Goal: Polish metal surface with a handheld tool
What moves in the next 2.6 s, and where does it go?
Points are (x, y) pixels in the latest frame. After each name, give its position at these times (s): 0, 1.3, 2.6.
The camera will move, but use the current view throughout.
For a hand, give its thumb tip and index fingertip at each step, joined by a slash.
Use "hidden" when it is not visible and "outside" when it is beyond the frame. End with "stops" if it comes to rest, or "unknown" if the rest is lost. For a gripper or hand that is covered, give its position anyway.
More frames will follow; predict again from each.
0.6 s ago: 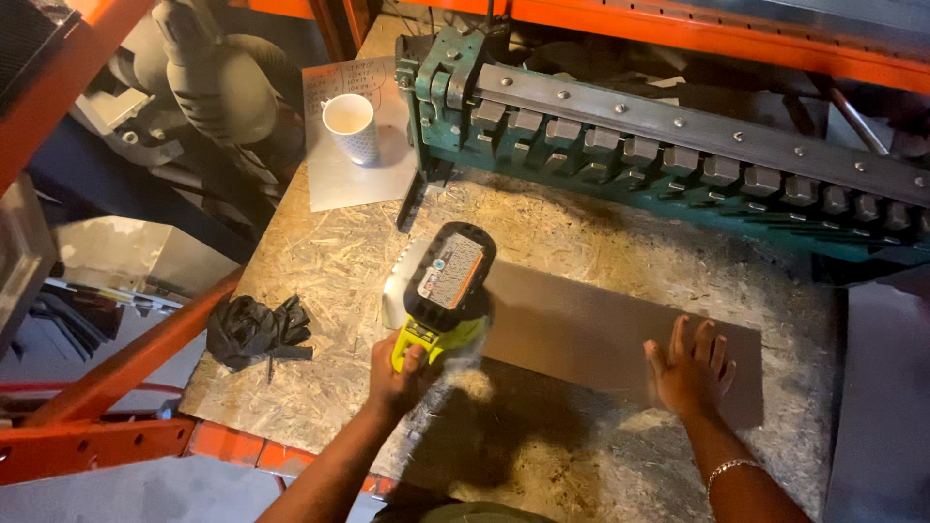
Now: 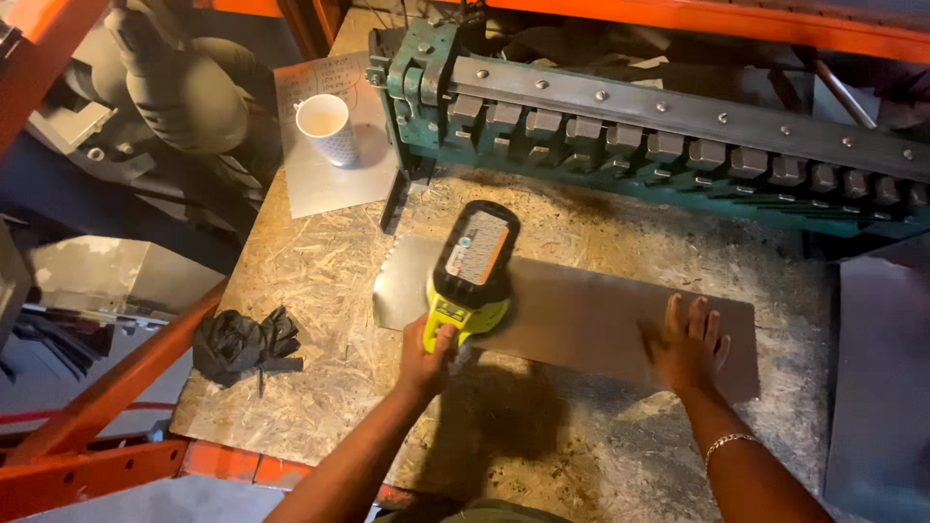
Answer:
yellow-green cordless polisher: (471, 276) (479, 271) (491, 268)
left hand: (454, 325)/(454, 342) (452, 312)/(450, 328) (475, 309)/(473, 322)

